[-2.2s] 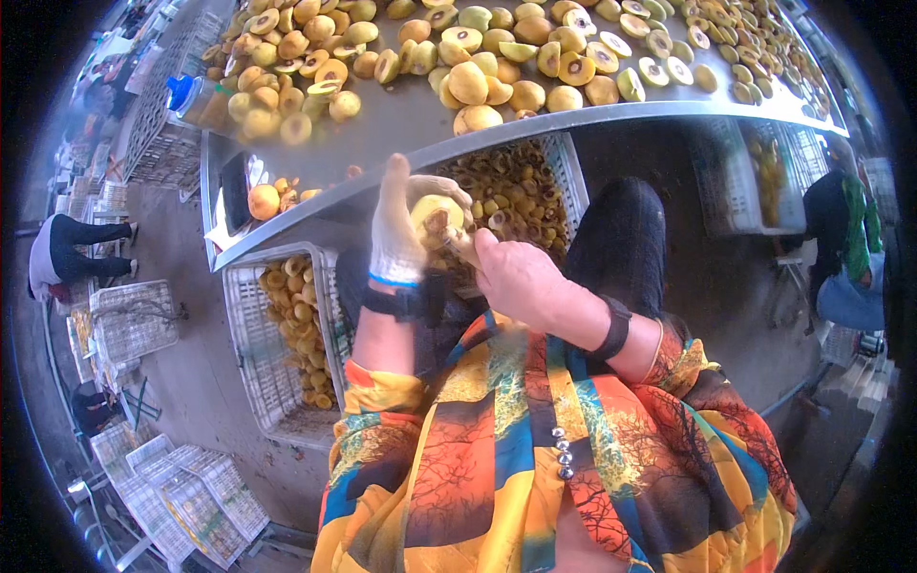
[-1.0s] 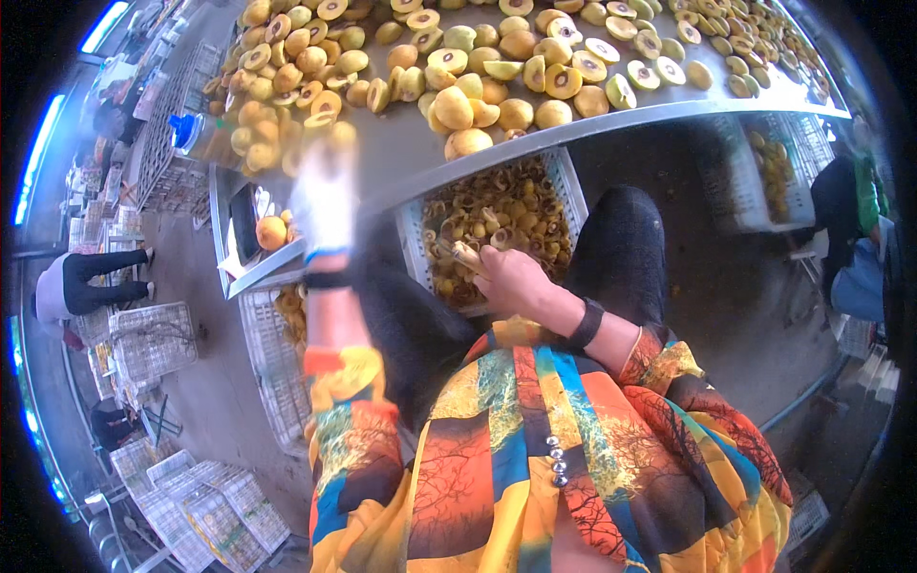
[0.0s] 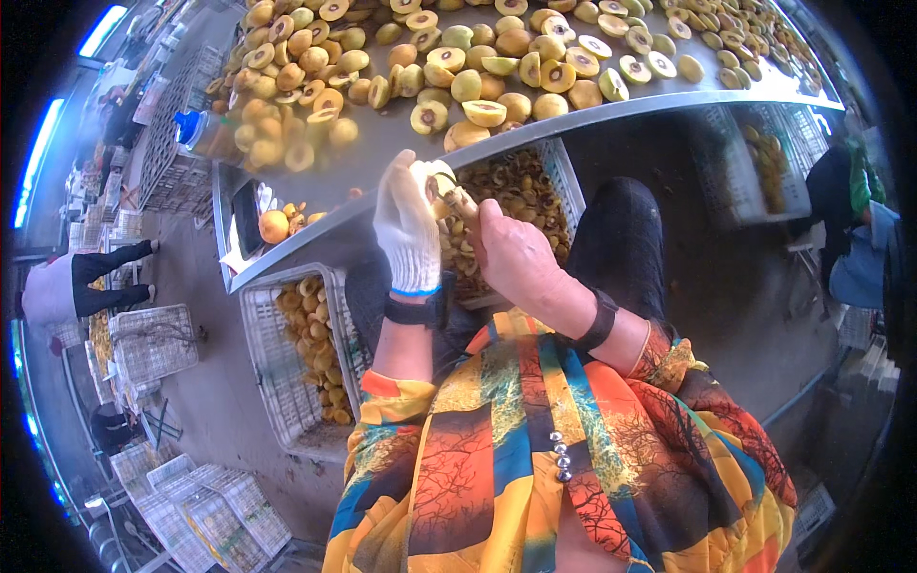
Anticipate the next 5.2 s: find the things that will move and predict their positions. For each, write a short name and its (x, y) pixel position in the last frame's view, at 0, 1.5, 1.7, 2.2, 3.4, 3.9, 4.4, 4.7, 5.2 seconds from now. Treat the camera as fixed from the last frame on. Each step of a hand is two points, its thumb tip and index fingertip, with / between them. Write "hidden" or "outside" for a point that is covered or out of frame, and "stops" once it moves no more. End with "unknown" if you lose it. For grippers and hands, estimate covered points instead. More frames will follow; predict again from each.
wooden-handled pitting tool: (460, 202) (455, 242) (445, 240) (447, 224) (463, 203) (442, 224) (447, 230) (445, 256) (438, 258)
yellow peach half: (437, 183) (441, 221) (433, 222) (430, 210) (447, 240) (407, 214) (422, 216) (429, 229) (435, 226)
left hand: (395, 171)/(412, 158) (417, 198)/(427, 195) (408, 199)/(420, 199) (390, 204)/(403, 188) (407, 173)/(468, 203) (367, 203)/(392, 188) (377, 202)/(407, 189) (395, 190)/(435, 204) (407, 192)/(431, 200)
right hand: (488, 243)/(492, 227) (468, 275)/(474, 259) (459, 274)/(468, 258) (470, 259)/(473, 244) (447, 234)/(456, 216) (453, 256)/(463, 241) (469, 264)/(468, 249) (464, 283)/(467, 266) (443, 294)/(450, 287)

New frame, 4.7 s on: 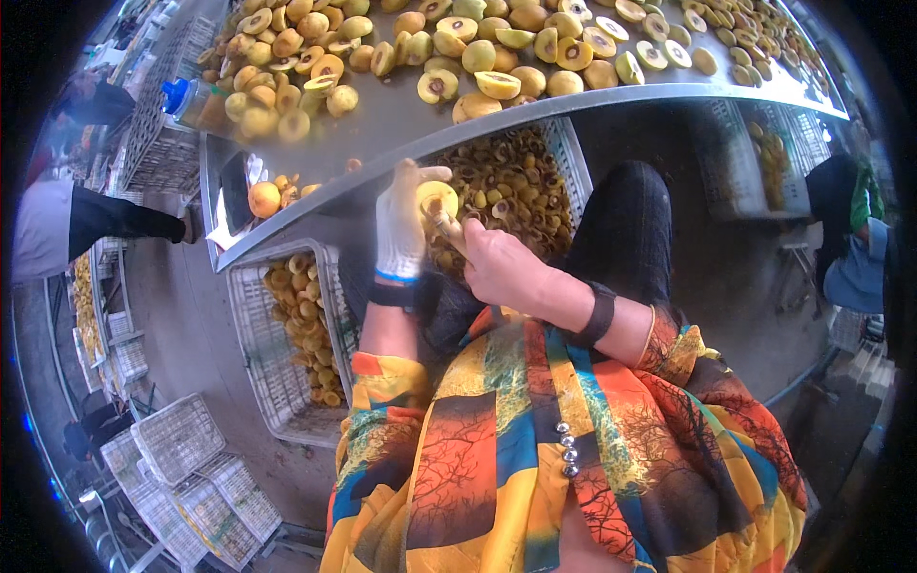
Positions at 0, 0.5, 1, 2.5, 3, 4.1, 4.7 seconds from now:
wooden-handled pitting tool: (451, 232) (445, 234) (437, 227) (468, 161) (448, 228) (448, 249) (449, 241)
yellow peach half: hidden hidden hidden (434, 193) (415, 218) (435, 221) (304, 274)
left hand: (402, 160)/(443, 177) (413, 163)/(438, 172) (387, 166)/(421, 169) (443, 213)/(403, 164) (363, 195)/(405, 187) (410, 186)/(434, 197) (284, 254)/(297, 249)
right hand: (471, 261)/(474, 243) (451, 272)/(456, 265) (439, 265)/(437, 257) (450, 183)/(446, 191) (453, 257)/(476, 243) (454, 286)/(463, 286) (454, 284)/(453, 276)

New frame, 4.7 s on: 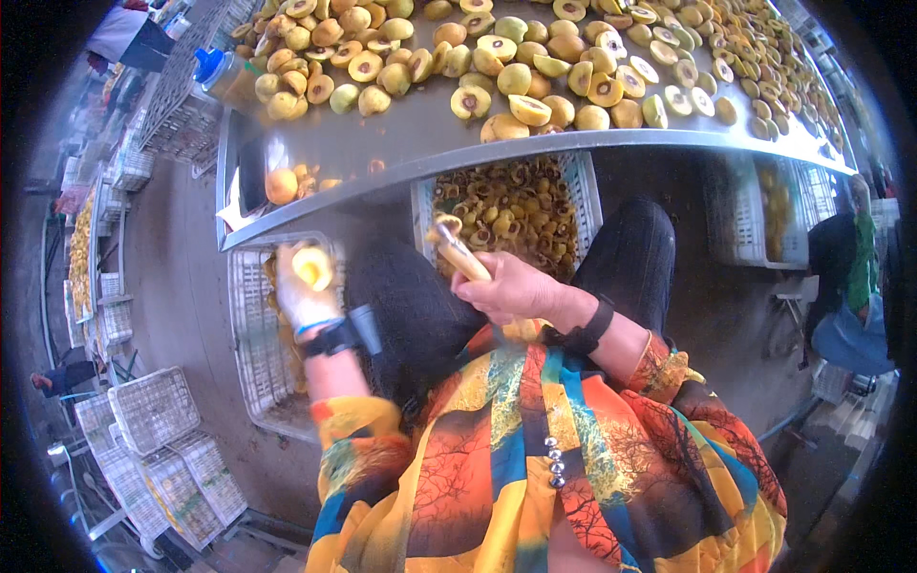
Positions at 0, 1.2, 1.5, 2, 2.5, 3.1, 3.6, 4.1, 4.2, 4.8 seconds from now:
wooden-handled pitting tool: (461, 256) (506, 160) (520, 131) (497, 189) (475, 243) (482, 258) hidden hidden hidden hidden
yellow peach half: (470, 102) (471, 117) (479, 159) (467, 185) (468, 212) hidden hidden hidden hidden hidden
left hand: (294, 245)/(307, 242) (470, 127)/(460, 103) (457, 152)/(473, 140) (422, 161)/(457, 161) (451, 156)/(478, 185) (289, 251)/(278, 257) (543, 119)/(532, 107) (520, 203)/(504, 162) (524, 224)/(522, 187) (543, 297)/(551, 258)
right hand: (461, 299)/(460, 291) (528, 198)/(549, 176) (486, 190)/(491, 169) (498, 255)/(506, 240) (488, 273)/(496, 258) (499, 281)/(499, 266) (544, 247)/(531, 227) (540, 218)/(527, 193) (550, 223)/(534, 199) (542, 284)/(534, 258)

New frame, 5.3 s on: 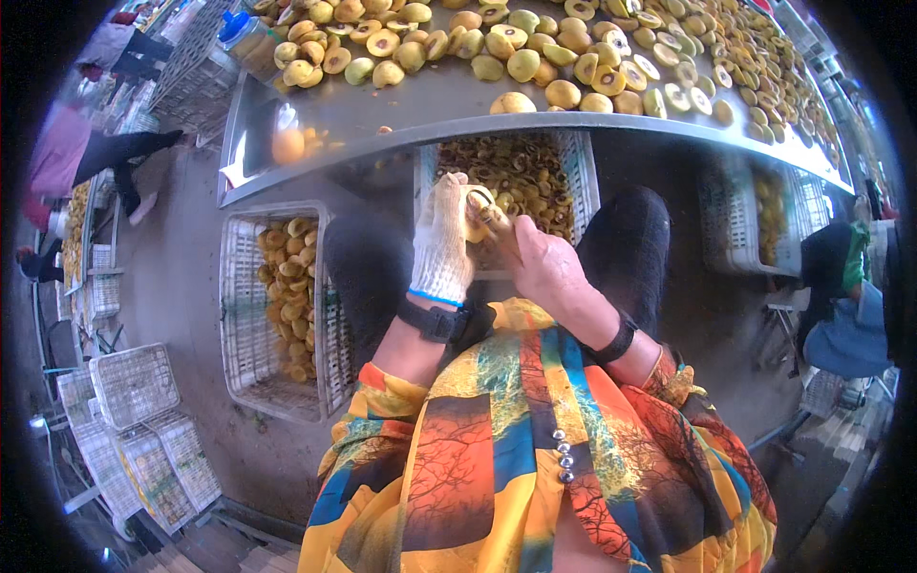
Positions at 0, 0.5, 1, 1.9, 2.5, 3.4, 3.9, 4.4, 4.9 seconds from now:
wooden-handled pitting tool: (496, 225) (486, 243) (485, 239) (508, 228) (449, 219) (504, 207) (563, 223) (544, 201) (560, 205)
white plastic crate of peach halves: (284, 308) (284, 308) (284, 308) (284, 308) (284, 308) (284, 308) (284, 308) (288, 320) (288, 333)
yellow peach half: (477, 211) (474, 216) (486, 206) (273, 243) (425, 176) (471, 157) hidden hidden hidden
left hand: (440, 183)/(459, 182) (461, 169)/(482, 190) (473, 165)/(488, 179) (219, 229)/(275, 212) (372, 145)/(412, 147) (441, 113)/(498, 145) (225, 277)/(229, 283) (321, 307)/(324, 318) (316, 295)/(324, 308)
right hand: (510, 250)/(522, 239) (496, 269)/(508, 256) (477, 267)/(492, 262) (511, 252)/(529, 242) (453, 252)/(470, 234) (503, 252)/(496, 242) (564, 234)/(564, 226) (548, 221)/(553, 206) (565, 233)/(564, 218)

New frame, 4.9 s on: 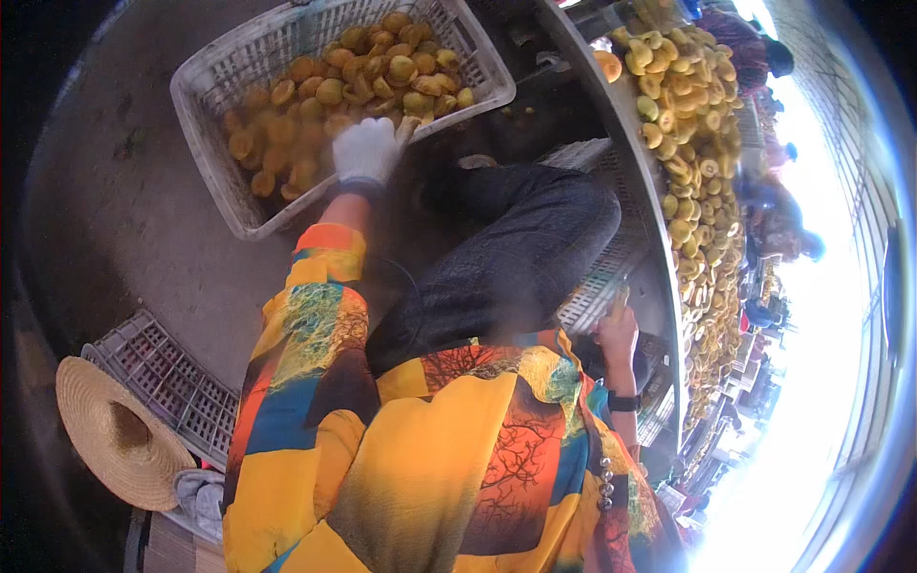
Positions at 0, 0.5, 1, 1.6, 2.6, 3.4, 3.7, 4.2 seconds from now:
wooden-handled pitting tool: (620, 302) (627, 340) (606, 343) (618, 311) (659, 326) (661, 273) (631, 277) (635, 265)
white plastic crate of peach halves: (337, 107) (355, 90) (349, 76) (432, 79) stops
yellow peach half: (663, 237) (663, 237) (663, 237) (663, 237) (695, 246) (657, 248) (649, 230) (655, 246)
left hand: (413, 122)/(381, 136) (408, 115)/(382, 129) (336, 151)/(321, 151) (450, 53)/(429, 39) (710, 248)/(700, 229) (682, 221)/(662, 234) (673, 190)/(658, 214) (684, 210)/(661, 233)
right hand: (606, 317)/(611, 309) (610, 351)/(613, 344) (592, 349)/(596, 340) (609, 312)/(618, 308) (652, 322)/(654, 321) (650, 272)/(664, 268) (621, 289)/(632, 287) (625, 281)/(629, 286)

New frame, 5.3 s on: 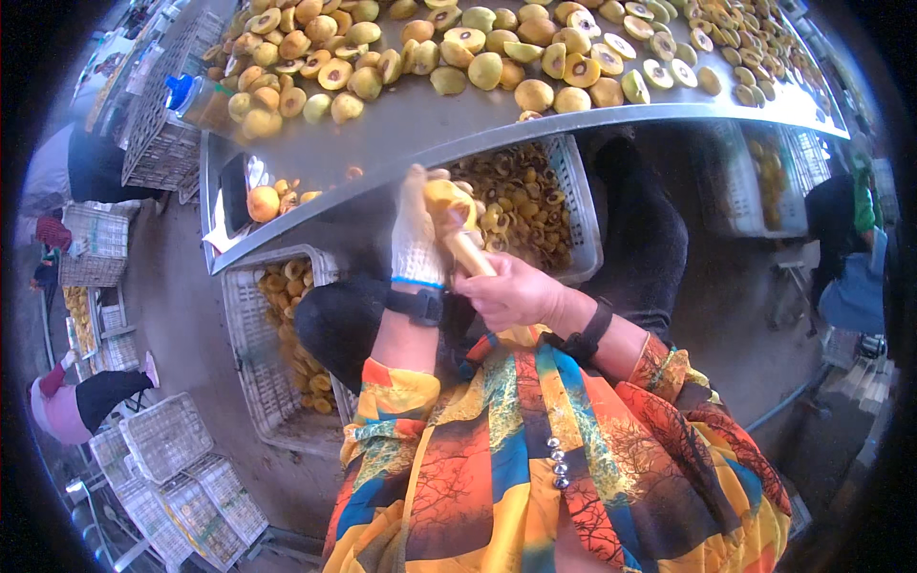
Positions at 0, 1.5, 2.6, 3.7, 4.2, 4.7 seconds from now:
wooden-handled pitting tool: (467, 252) (462, 193) (460, 252) (533, 200) (495, 124) (480, 128)
yellow peach half: hidden (432, 173) (449, 205) hidden hidden hidden
yellow peach half: hidden hidden hidden hidden (445, 100) (457, 153)
left hand: (417, 170)/(446, 179) (387, 144)/(426, 142) (427, 173)/(448, 175) (514, 88)/(498, 63) (398, 70)/(450, 82) (419, 128)/(450, 135)
right hand: (462, 290)/(461, 289) (470, 223)/(486, 210) (463, 291)/(463, 290) (528, 233)/(531, 212) (487, 158)/(504, 136) (475, 160)/(480, 131)

